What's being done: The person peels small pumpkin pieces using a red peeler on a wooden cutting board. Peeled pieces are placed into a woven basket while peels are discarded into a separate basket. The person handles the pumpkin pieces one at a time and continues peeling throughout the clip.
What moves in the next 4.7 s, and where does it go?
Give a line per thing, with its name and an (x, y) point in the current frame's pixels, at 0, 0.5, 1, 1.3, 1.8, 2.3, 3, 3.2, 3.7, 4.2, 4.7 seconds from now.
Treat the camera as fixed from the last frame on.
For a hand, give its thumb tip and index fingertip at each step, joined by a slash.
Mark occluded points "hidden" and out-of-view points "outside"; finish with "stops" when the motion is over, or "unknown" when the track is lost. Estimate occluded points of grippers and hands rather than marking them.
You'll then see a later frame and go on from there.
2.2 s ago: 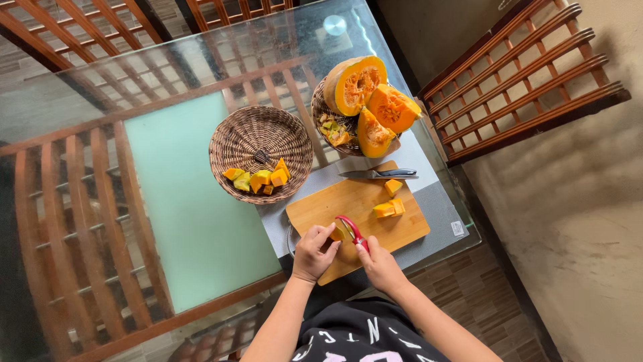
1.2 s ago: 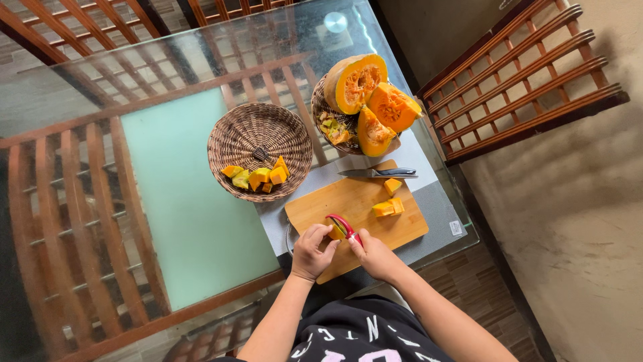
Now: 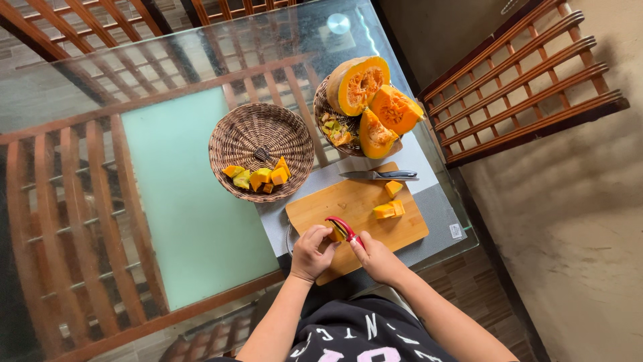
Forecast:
red peeler: (349, 232) (349, 230) (348, 229) (347, 229) (346, 227) (354, 226) (347, 212) (340, 213) (351, 222) (347, 243) (348, 243)
right hand: (352, 242)/(361, 247) (352, 239)/(361, 243) (351, 240)/(361, 242) (351, 238)/(360, 242) (348, 237)/(358, 238) (353, 242)/(368, 236) (335, 237)/(348, 220) (337, 237)/(343, 218) (345, 245)/(355, 229) (350, 257)/(358, 250) (351, 253)/(355, 256)

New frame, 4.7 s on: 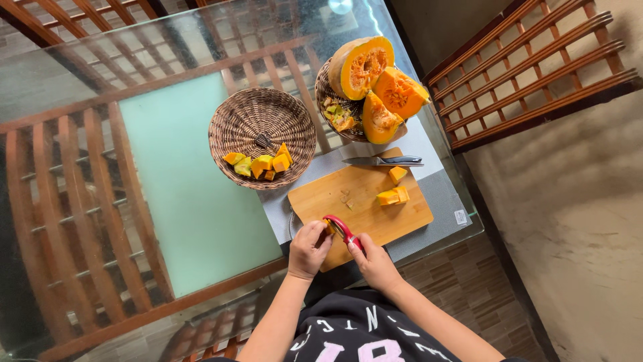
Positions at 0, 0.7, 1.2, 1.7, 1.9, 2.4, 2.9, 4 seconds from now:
red peeler: (347, 234) (342, 225) (345, 224) (347, 232) (346, 232) (343, 223) (346, 220) (351, 228)
right hand: (349, 244)/(354, 247) (343, 236)/(352, 231) (348, 235)/(351, 238) (350, 244)/(355, 238) (350, 244)/(356, 236) (344, 235)/(354, 231) (347, 233)/(356, 227) (354, 237)/(352, 243)

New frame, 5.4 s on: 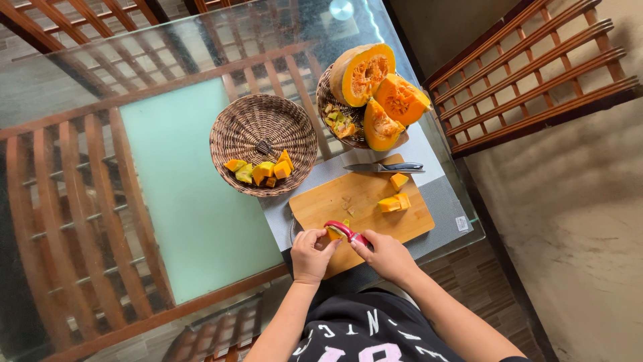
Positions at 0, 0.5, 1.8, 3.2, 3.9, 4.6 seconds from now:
red peeler: (350, 233) (349, 230) (339, 218) (350, 249) (347, 244) (360, 234)
right hand: (352, 243)/(365, 247) (353, 239)/(359, 228) (334, 243)/(335, 225) (352, 264)/(355, 261) (347, 258)/(358, 257) (358, 252)/(371, 242)

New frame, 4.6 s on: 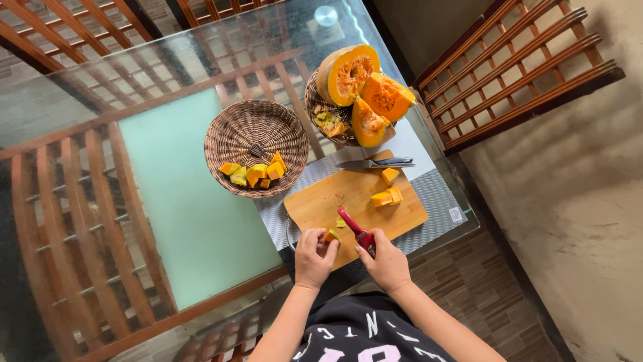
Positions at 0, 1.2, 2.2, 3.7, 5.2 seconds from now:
red peeler: (358, 230) (359, 223) (356, 224) (344, 191) (364, 200)
small pumpkin piece: (331, 236) (303, 211) (304, 212) (241, 166) (241, 166)
bunch of green pumpkin peels: (340, 221) (340, 221) (340, 221) (335, 221) (322, 217)
left hand: (336, 240)/(326, 232) (317, 221)/(307, 205) (318, 222)/(297, 198) (344, 235)/(329, 205) (327, 221)/(322, 206)
right hand: (357, 248)/(369, 237) (354, 241)/(365, 234) (351, 248)/(365, 231) (345, 213)/(343, 197) (360, 230)/(356, 207)

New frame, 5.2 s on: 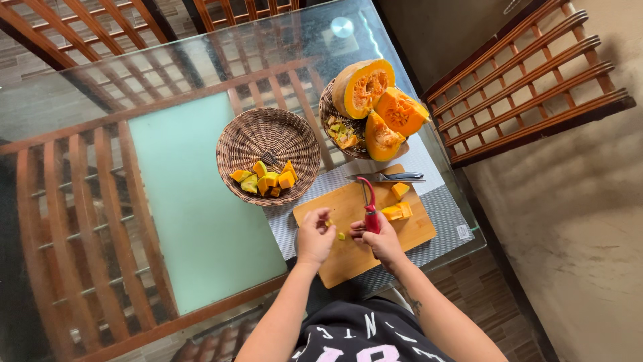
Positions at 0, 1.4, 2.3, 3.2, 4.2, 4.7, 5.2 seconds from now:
red peeler: (371, 207) (370, 202) (403, 198) (376, 232) (363, 242) (361, 242) (359, 237)
small pumpkin piece: (391, 212) (391, 212) (391, 212) (347, 237) (344, 247) stops
bunch of green pumpkin peels: (329, 222) (327, 166) (327, 126) hidden hidden hidden hidden
left hand: (333, 226)/(329, 211) (338, 166)/(334, 158) (349, 139)/(345, 131) (346, 241)/(340, 228) (349, 246)/(339, 243) stops
right hand: (365, 236)/(362, 213) (360, 233)/(359, 213) (390, 229)/(391, 206) (376, 249)/(380, 243) (369, 256)/(375, 245) (368, 255)/(376, 250) (363, 248)/(374, 246)

